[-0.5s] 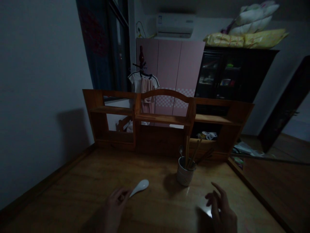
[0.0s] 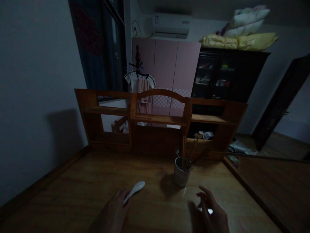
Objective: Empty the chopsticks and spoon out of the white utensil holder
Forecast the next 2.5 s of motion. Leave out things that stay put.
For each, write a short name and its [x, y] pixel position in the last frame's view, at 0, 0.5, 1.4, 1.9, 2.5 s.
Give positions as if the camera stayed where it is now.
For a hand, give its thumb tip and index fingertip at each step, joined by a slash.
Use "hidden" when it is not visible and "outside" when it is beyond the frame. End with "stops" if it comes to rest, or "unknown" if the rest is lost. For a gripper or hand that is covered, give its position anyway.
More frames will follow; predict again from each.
white ceramic soup spoon: [134, 191] [137, 193] [143, 187] stops
left hand: [126, 198]/[129, 192] [137, 193]/[136, 193] [145, 208]/[144, 192] [147, 207]/[143, 188] [148, 207]/[145, 190]
right hand: [202, 200]/[200, 189] [200, 201]/[197, 194] [198, 200]/[195, 204] stops

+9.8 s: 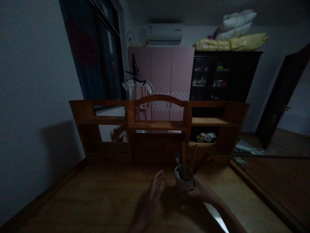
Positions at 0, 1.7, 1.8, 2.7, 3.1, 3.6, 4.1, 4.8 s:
white utensil holder: [184, 183] [175, 184] [175, 184] [169, 185] [171, 185] [175, 179] [176, 179] [178, 177]
bunch of wooden chopsticks and metal spoons: [187, 164] [161, 167] [162, 167] [150, 173] [146, 181] [146, 184] stops
left hand: [161, 182]/[162, 172] [158, 184]/[159, 182] [159, 187]/[159, 184] [159, 176]/[161, 169] [159, 178]/[158, 175] [160, 180]/[158, 177] unknown
right hand: [184, 197]/[180, 180] [172, 197]/[173, 174] [173, 196]/[173, 173] [177, 194]/[171, 173] [178, 194]/[173, 172] [187, 188]/[175, 170] [189, 186]/[176, 170] [189, 186]/[178, 168]

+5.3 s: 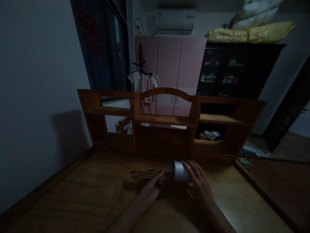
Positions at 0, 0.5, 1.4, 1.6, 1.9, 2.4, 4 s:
bunch of wooden chopsticks and metal spoons: [152, 175] [152, 174] [151, 173] [151, 174] [151, 174] [150, 173] [146, 171]
right hand: [193, 182]/[184, 163] [191, 182]/[183, 163] [190, 182]/[181, 164] [189, 182]/[181, 164] [190, 182]/[181, 164] [190, 182]/[182, 164] [189, 177]/[192, 161]

